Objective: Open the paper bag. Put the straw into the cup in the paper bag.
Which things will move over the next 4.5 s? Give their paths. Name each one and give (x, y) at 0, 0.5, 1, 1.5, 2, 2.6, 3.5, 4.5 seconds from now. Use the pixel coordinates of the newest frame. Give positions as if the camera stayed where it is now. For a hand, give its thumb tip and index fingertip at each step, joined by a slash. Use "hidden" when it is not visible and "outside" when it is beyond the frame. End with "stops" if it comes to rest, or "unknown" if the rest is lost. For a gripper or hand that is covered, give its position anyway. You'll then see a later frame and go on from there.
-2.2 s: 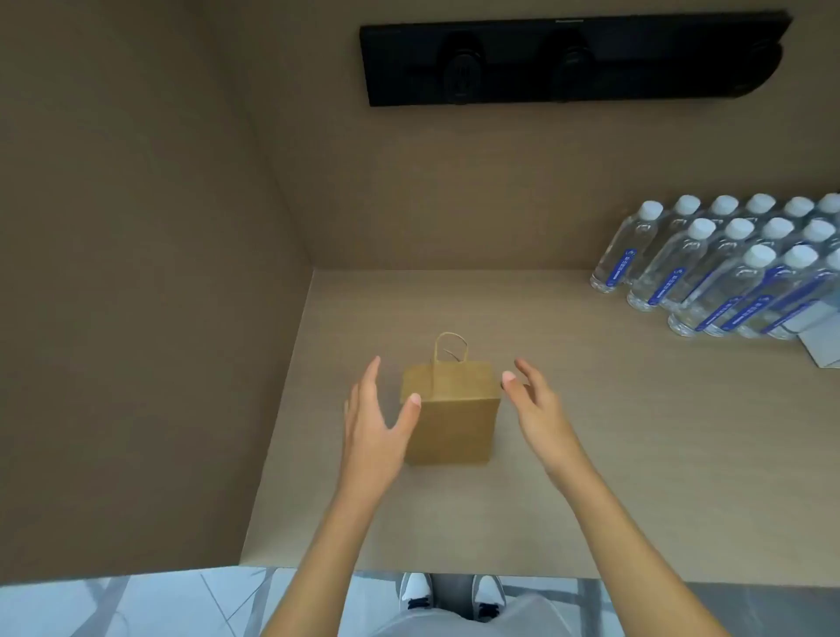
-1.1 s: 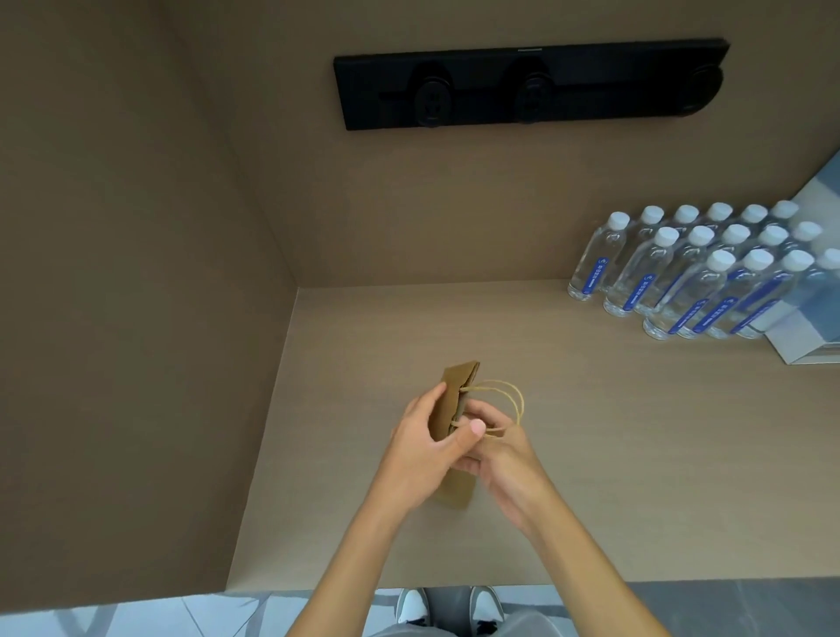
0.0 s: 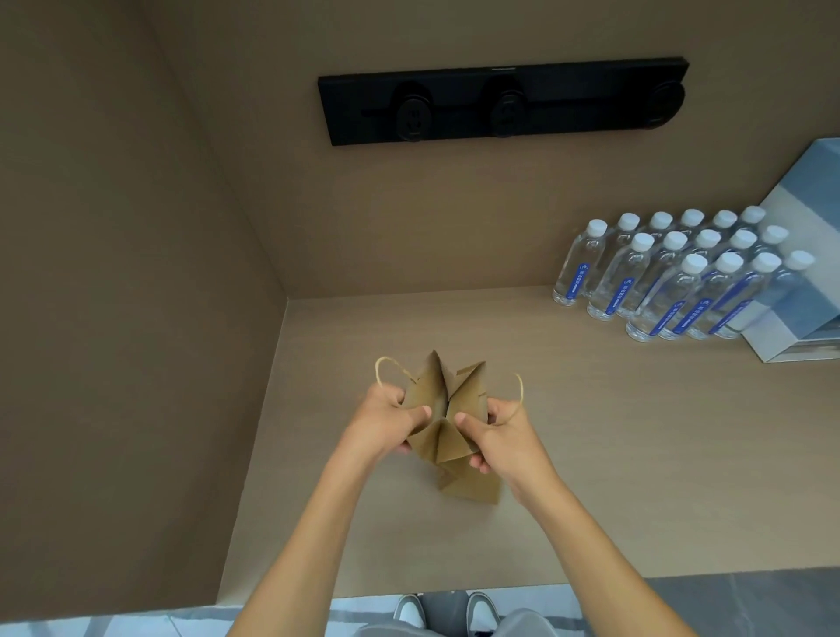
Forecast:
brown paper bag with handles: (450, 427) (451, 434) (446, 452) (446, 458) (449, 459) (458, 457) (446, 455) (474, 454)
white and blue paper cup: hidden (432, 443) (432, 443) (432, 443) (432, 443) (432, 443) (432, 443) (442, 469)
left hand: (427, 409)/(416, 422) (382, 439)/(370, 442) (387, 453)/(382, 419) (370, 451)/(378, 421) (402, 425)/(395, 422) (417, 428)/(403, 431) (398, 482)/(400, 414) (416, 486)/(421, 417)
right hand: (459, 415)/(465, 429) (526, 430)/(522, 435) (523, 466)/(494, 461) (521, 480)/(493, 456) (494, 545)/(484, 450) (493, 460)/(481, 440) (521, 469)/(516, 477) (476, 464)/(475, 472)

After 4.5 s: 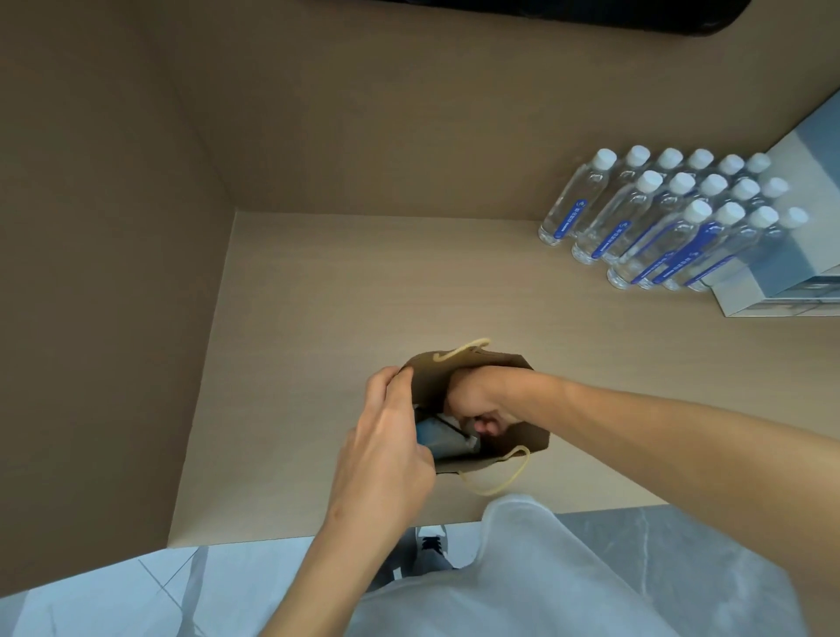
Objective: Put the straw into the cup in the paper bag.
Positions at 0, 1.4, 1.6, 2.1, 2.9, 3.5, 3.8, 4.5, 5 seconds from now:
brown paper bag with handles: (470, 410) (481, 415) (484, 414) (480, 390) (465, 391) (465, 393) (465, 391) (465, 383) (470, 383)
white and blue paper cup: (448, 437) (467, 414) (476, 409) (487, 420) stops
thin dark straw: (453, 426) hidden hidden hidden (475, 385) (464, 418) (451, 411) (450, 408) (449, 416)
left hand: (403, 443)/(410, 366) (419, 431)/(424, 357) (422, 429)/(427, 356) (419, 424)/(425, 346) (409, 422)/(411, 344) (409, 426)/(416, 347) (407, 427)/(414, 345) (410, 422)/(421, 344) (412, 422)/(421, 347)
right hand: (458, 411)/(457, 421) (473, 466)/(464, 467) (476, 460)/(474, 465) (428, 396)/(427, 398) (519, 361)/(516, 374) (478, 396)/(462, 390) (469, 385)/(453, 381) (473, 368)/(463, 373) (466, 390)/(455, 389)

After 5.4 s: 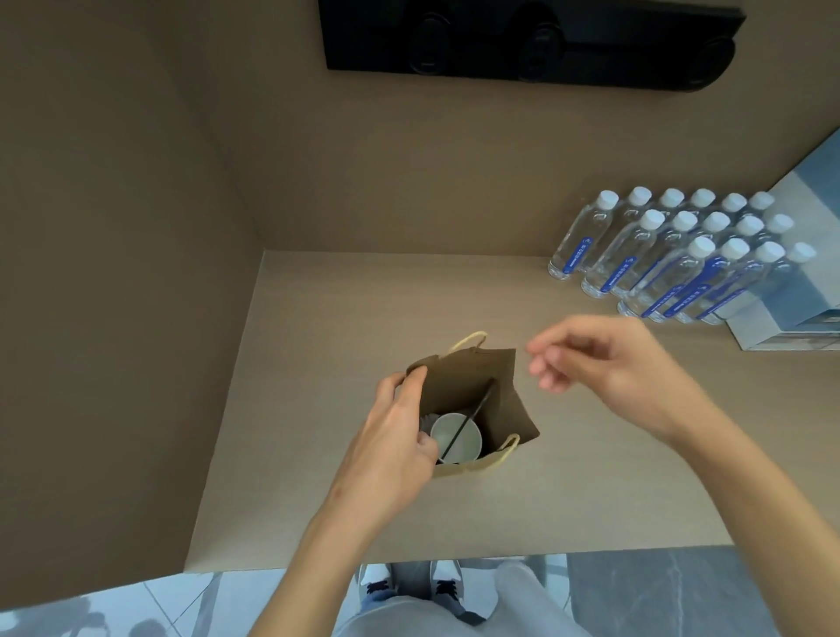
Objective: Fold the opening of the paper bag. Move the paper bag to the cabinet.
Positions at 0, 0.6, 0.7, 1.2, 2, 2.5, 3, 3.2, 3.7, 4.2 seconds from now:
brown paper bag with handles: (470, 410) (464, 406) (460, 411) (448, 425) (456, 426) (447, 427) (483, 436) (568, 463) outside outside
left hand: (418, 428)/(419, 362) (452, 472)/(401, 349) (448, 454)/(404, 351) (403, 409)/(426, 385) (434, 427)/(426, 386) (416, 420)/(411, 417) (445, 410)/(439, 418) (527, 424)/(537, 421) outside outside
right hand: (550, 355)/(529, 358) (495, 461)/(503, 358) (493, 451)/(497, 366) (499, 410)/(489, 394) (477, 425)/(479, 393) (478, 418)/(479, 408) (524, 423)/(539, 442) (613, 459)/(623, 471) outside outside

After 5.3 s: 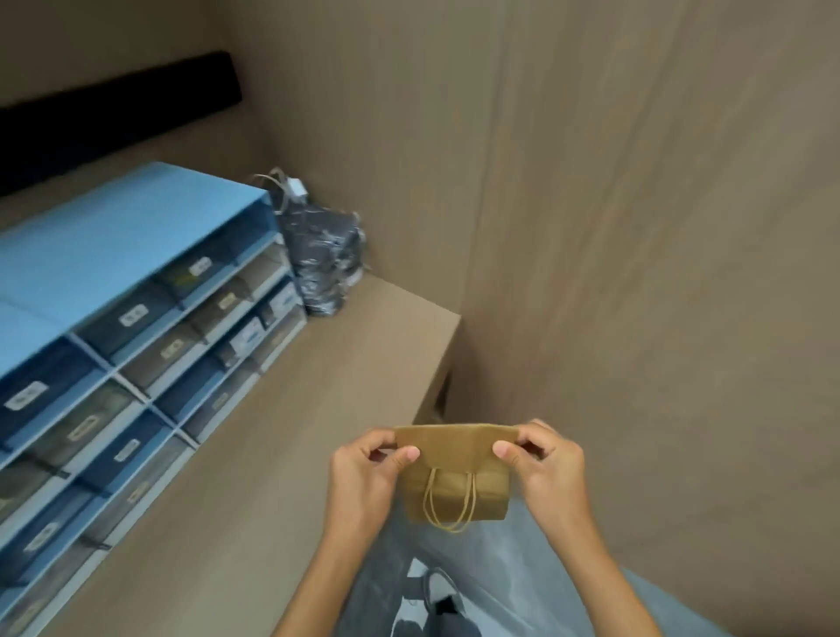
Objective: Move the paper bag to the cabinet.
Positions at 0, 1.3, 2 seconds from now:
brown paper bag with handles: (455, 470) (246, 450) (257, 436)
left hand: (414, 453)/(416, 447) (214, 478)/(205, 479) (227, 467)/(219, 455)
right hand: (494, 449)/(515, 467) (265, 412)/(258, 410) (275, 405)/(262, 400)

